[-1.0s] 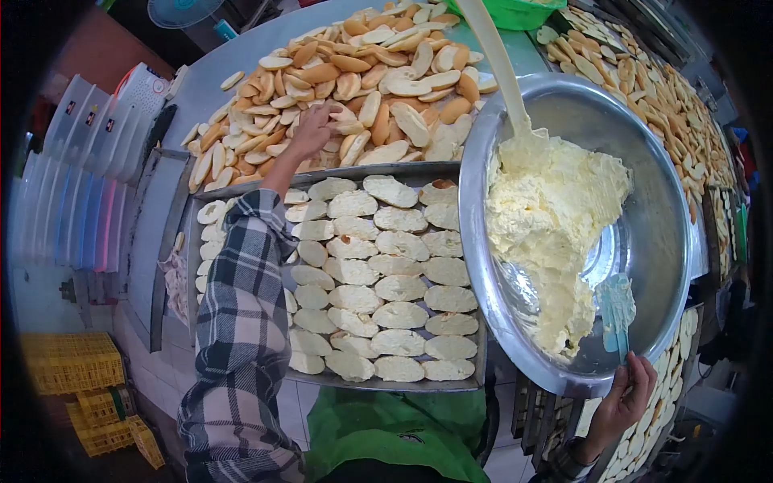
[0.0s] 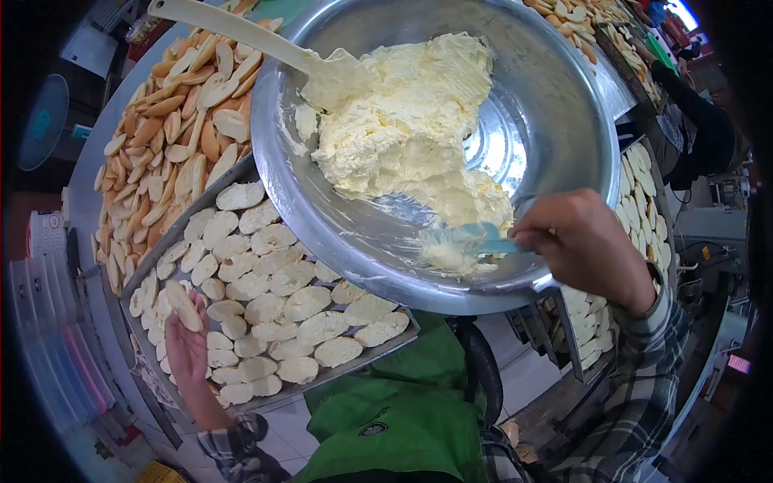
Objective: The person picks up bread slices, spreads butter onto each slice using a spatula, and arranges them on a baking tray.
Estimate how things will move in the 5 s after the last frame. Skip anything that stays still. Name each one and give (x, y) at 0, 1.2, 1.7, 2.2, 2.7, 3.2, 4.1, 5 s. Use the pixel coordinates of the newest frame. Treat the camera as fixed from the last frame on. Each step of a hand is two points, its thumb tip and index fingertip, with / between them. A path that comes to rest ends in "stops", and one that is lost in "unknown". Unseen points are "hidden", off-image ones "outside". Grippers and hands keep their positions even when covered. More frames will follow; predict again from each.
small blue spatula: (475, 242) (312, 377) (329, 339) (355, 307) (359, 313) (358, 315) (358, 318) (341, 329)
oval bread slice: (182, 305) (245, 391) (330, 407) (203, 356) (196, 303) (188, 303) (202, 320) (202, 318)
left hand: (170, 311)/(183, 291) (252, 420)/(220, 371) (316, 432)/(303, 381) (198, 368)/(195, 352) (190, 314)/(181, 298) (186, 318)/(177, 300) (193, 324)/(189, 311) (171, 312)/(161, 294)
right hand: (537, 236)/(530, 238) (373, 392)/(363, 388) (386, 363)/(378, 362) (402, 346)/(399, 333) (408, 351)/(406, 340) (408, 353)/(404, 341) (408, 355)/(406, 344) (393, 358)/(388, 349)

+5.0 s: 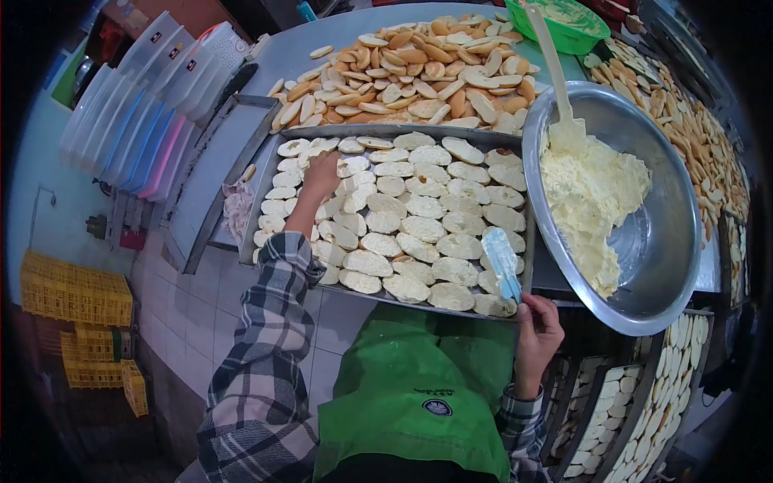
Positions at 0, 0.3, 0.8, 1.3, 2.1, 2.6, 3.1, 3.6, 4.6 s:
small blue spatula: (502, 264) (500, 261) (553, 266) hidden hidden (638, 299) stops
left hand: (333, 173)/(338, 155) (330, 175)/(337, 156) (318, 174)/(311, 153) (233, 273)/(220, 266) (246, 267)/(222, 262) (249, 265)/(222, 259) (534, 336)/(482, 293) (366, 318)/(364, 277) (250, 267)/(268, 271)
right hand: (522, 306)/(525, 297) (520, 303)/(523, 294) (588, 315)/(593, 302) (632, 276)/(631, 271) unknown

